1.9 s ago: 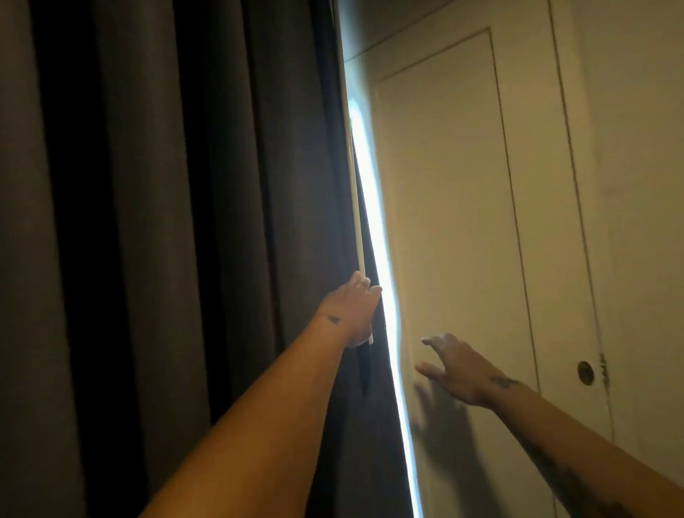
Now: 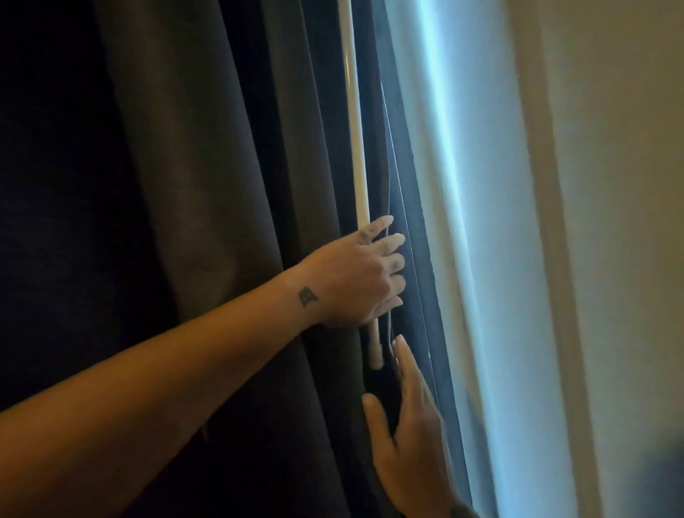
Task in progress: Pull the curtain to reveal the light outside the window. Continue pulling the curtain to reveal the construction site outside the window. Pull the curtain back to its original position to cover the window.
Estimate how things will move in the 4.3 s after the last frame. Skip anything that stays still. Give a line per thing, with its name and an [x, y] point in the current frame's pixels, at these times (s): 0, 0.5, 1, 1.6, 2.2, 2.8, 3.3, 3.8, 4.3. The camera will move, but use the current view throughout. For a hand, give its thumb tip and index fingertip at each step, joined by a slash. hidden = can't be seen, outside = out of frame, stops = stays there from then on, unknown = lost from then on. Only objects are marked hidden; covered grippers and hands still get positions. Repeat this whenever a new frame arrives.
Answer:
dark gray curtain: [224, 214] [119, 282] outside outside outside hidden hidden hidden hidden
right hand: [360, 393]/[391, 328] [286, 441]/[327, 354] outside/[243, 399] outside unknown

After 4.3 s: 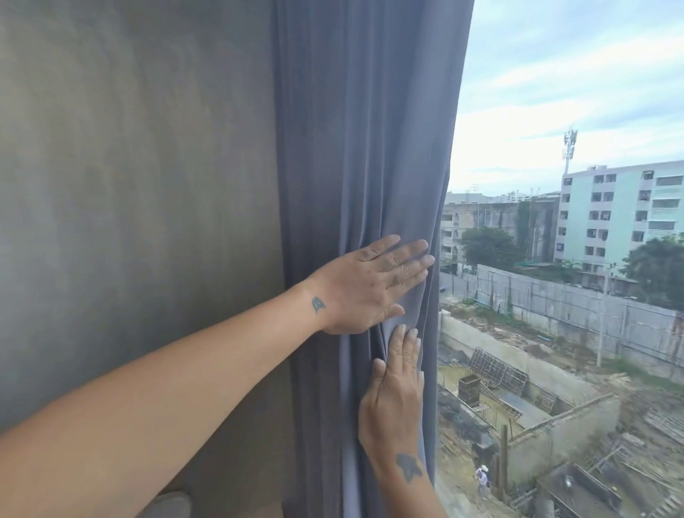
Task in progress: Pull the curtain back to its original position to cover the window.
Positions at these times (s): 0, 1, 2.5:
dark gray curtain: [363, 230] [321, 218] [287, 216]
left hand: [402, 296]/[420, 258] [335, 263]/[350, 239] [294, 241]/[303, 227]
right hand: [381, 357]/[403, 325] [322, 300]/[338, 287] [288, 262]/[298, 259]

